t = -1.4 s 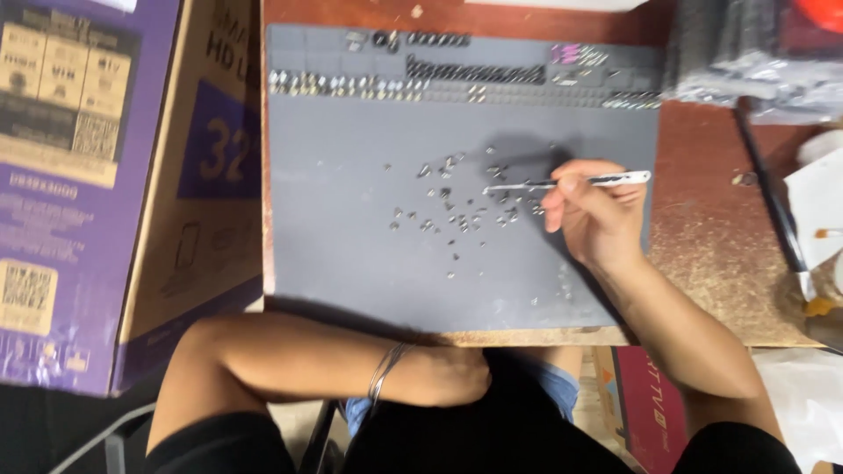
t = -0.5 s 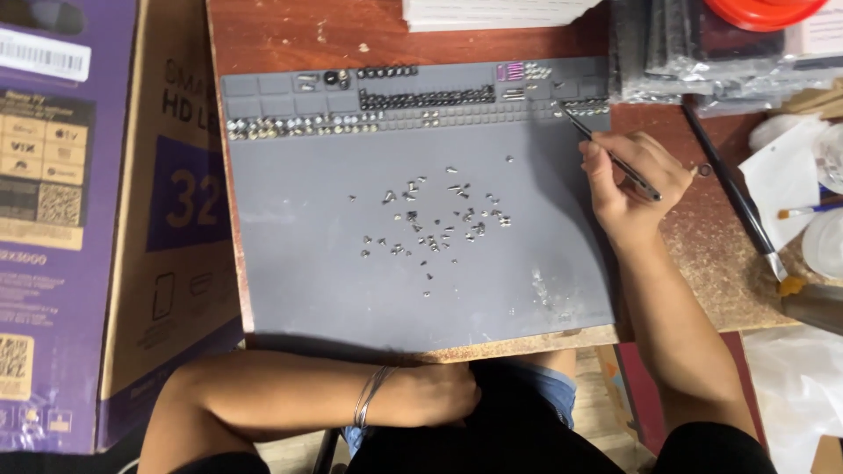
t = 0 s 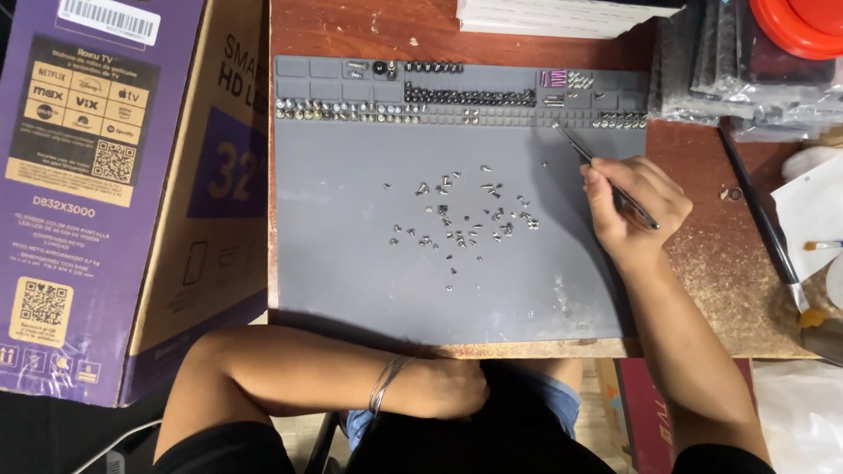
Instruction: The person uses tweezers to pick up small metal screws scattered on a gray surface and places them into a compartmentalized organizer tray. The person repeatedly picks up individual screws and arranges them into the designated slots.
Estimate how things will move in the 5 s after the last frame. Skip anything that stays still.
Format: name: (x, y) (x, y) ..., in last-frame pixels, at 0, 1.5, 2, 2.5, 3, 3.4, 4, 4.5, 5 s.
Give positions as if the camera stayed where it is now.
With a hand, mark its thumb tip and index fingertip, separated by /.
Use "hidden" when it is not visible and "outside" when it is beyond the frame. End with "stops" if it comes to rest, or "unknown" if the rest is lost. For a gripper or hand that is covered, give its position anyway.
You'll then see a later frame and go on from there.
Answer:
metal tweezers: (609, 178) (624, 143) (630, 142) (608, 195) (555, 191) (577, 187) (583, 195) (566, 206) (572, 212)
small silver screw: (556, 125) (580, 96) stops
small silver screw: (485, 167) (485, 167) (485, 167) (485, 167) (485, 170) (502, 166) (536, 143) (526, 154) (522, 156)
right hand: (589, 169)/(593, 166) (609, 134)/(608, 129) (616, 134)/(618, 127) (575, 199)/(581, 191) (537, 192)/(536, 187) (562, 187)/(561, 178) (572, 193)/(566, 189) (558, 212)/(551, 205) (561, 208)/(554, 207)

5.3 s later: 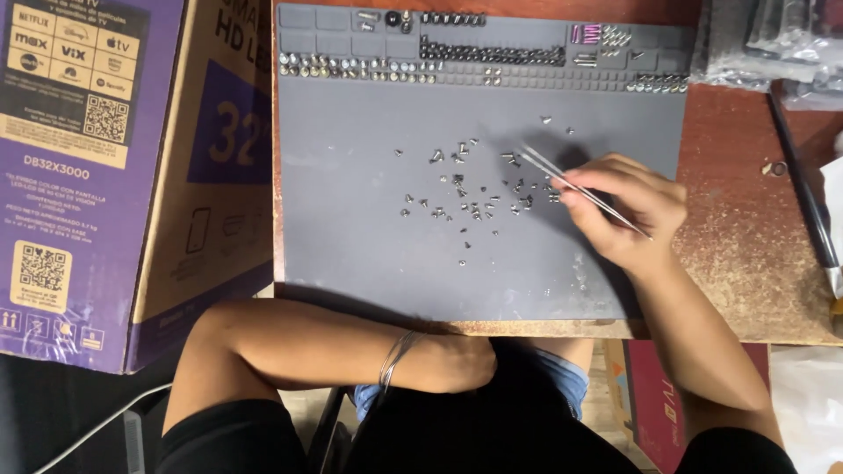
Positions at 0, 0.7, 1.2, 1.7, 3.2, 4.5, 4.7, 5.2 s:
metal tweezers: (585, 192) (552, 176) (550, 175) (659, 148) (634, 184) (623, 186) (635, 179) (637, 175)
small silver screw: (476, 140) (479, 146) (479, 145) (591, 92) hidden hidden hidden hidden
left hand: (479, 364)/(471, 365) (482, 367)/(476, 371) (479, 363)/(468, 369) (485, 368)/(479, 366) (477, 365)/(475, 367) (473, 362)/(462, 371) (474, 365)/(464, 371) (465, 359)/(451, 371)
right hand: (563, 190)/(569, 175) (529, 180)/(531, 168) (529, 178)/(531, 164) (631, 145)/(631, 136) (606, 174)/(603, 177) (589, 195)/(596, 185) (603, 190)/(611, 177) (602, 180)/(614, 171)

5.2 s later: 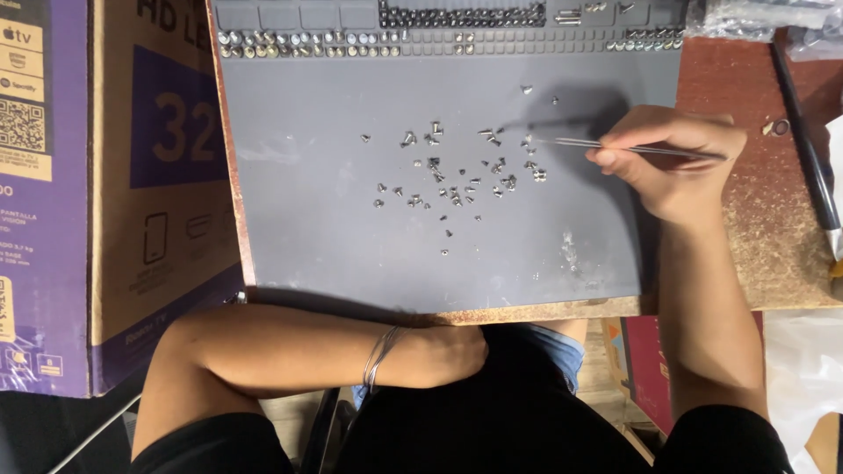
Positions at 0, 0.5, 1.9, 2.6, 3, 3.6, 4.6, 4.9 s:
metal tweezers: (631, 149) (609, 167) (609, 186) (638, 155) (712, 94) (729, 84) (683, 61) (682, 58)
small silver screw: (510, 182) (510, 182) (508, 186) (528, 154) (632, 45) (641, 35) (616, 5) (617, 4)
left hand: (459, 343)/(446, 355) (463, 347)/(455, 356) (463, 348)/(455, 359) (462, 347)/(451, 356) (469, 360)/(463, 362) (474, 358)/(469, 359) (467, 352)/(451, 363) (468, 349)/(453, 360)
right hand: (592, 156)/(605, 145) (568, 174)/(577, 159) (576, 195)/(581, 185) (604, 161)/(612, 154) (684, 75)/(691, 79) (707, 63)/(709, 70) (661, 48)/(666, 49) (660, 43)/(666, 44)

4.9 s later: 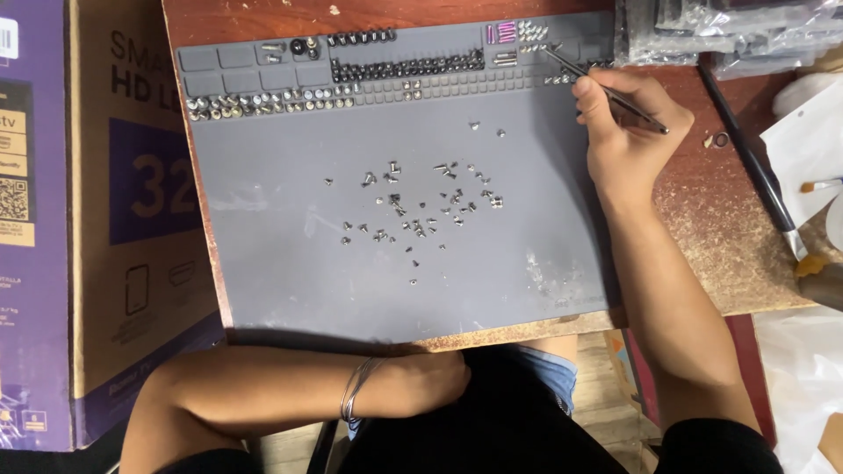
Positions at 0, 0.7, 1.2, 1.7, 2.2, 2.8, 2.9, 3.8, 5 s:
metal tweezers: (606, 90) (608, 88) (559, 139) (576, 138) (593, 139) (562, 158) (559, 158) (552, 170) (562, 162)
small silver screw: (474, 125) (474, 125) (475, 128) (480, 139) (480, 139) (473, 161) (472, 160) (473, 147) (471, 146)
left hand: (453, 375)/(439, 387) (447, 368)/(438, 380) (444, 368)/(436, 381) (443, 369)/(437, 378) (443, 367)/(437, 376) (442, 368)/(437, 379) (442, 367)/(435, 380) (437, 368)/(426, 383) (447, 372)/(443, 381)
right hand: (584, 79)/(592, 78) (583, 78)/(595, 75) (527, 142)/(539, 134) (535, 132)/(546, 130) (559, 140)/(570, 128) (530, 170)/(541, 157) (528, 170)/(539, 157) (519, 173)/(526, 169) (530, 165)/(539, 157)

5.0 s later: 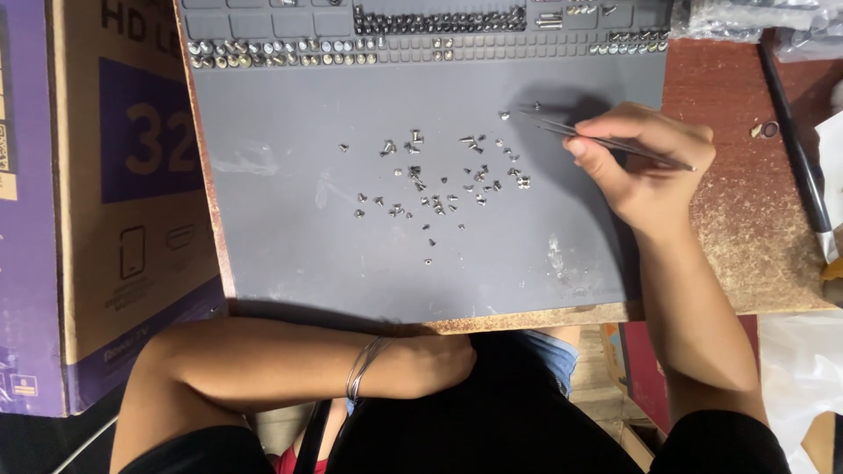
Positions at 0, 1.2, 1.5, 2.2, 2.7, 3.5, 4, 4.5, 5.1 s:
metal tweezers: (606, 140) (669, 57) (661, 58) (664, 60) (663, 59) (659, 56) (665, 62) (645, 120) (599, 139)
small silver screw: (504, 115) (589, 14) (581, 20) (580, 23) hidden hidden hidden hidden hidden
left hand: (451, 350)/(446, 359) (447, 348)/(440, 360) (447, 347)/(439, 360) (439, 344)/(428, 361) (433, 343)/(423, 365) (432, 342)/(423, 364) (433, 342)/(421, 364) (440, 346)/(430, 360) (439, 345)/(427, 365)
right hand: (568, 141)/(580, 133) (649, 42)/(652, 44) (635, 42)/(643, 43) (638, 43)/(644, 46) (640, 40)/(646, 43) (628, 38)/(636, 36) (641, 44)/(649, 48) (600, 111)/(612, 103) (558, 145)/(572, 134)

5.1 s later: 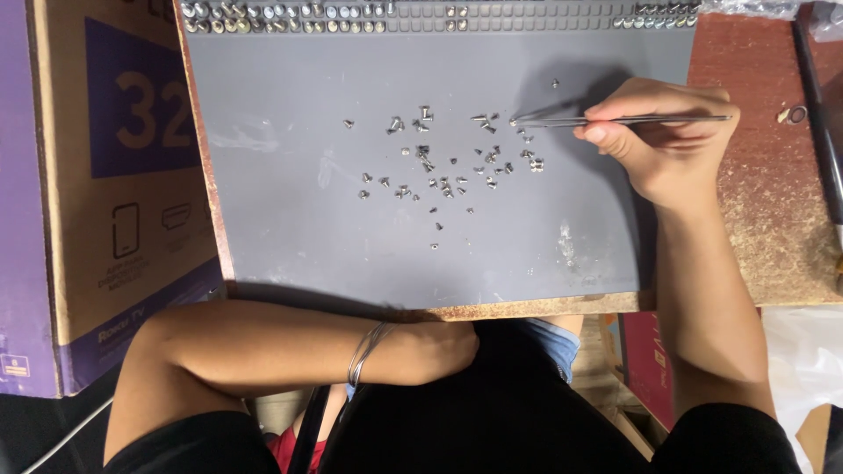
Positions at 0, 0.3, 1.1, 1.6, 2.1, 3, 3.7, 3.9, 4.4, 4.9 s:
metal tweezers: (624, 120) (622, 119) (614, 119) (615, 119) (615, 149) (587, 156) (713, 28) (706, 24) (703, 23) (667, 127)
small silver screw: hidden hidden hidden (484, 161) (484, 161) (486, 162) outside outside outside hidden
left hand: (443, 332)/(431, 351) (442, 330)/(428, 351) (448, 335)/(437, 351) (449, 334)/(438, 345) (457, 337)/(447, 341) (460, 338)/(455, 340) (450, 334)/(442, 342) (448, 334)/(440, 344) (461, 343)/(455, 349) (462, 341)/(456, 345)
right hand: (580, 126)/(595, 113) (582, 123)/(592, 115) (574, 120)/(585, 115) (578, 125)/(588, 109) (569, 166)/(575, 144) (553, 175)/(560, 158) (687, 13)/(693, 12) (677, 9)/(682, 6) (674, 5)/(681, 4) (625, 127)/(641, 115)

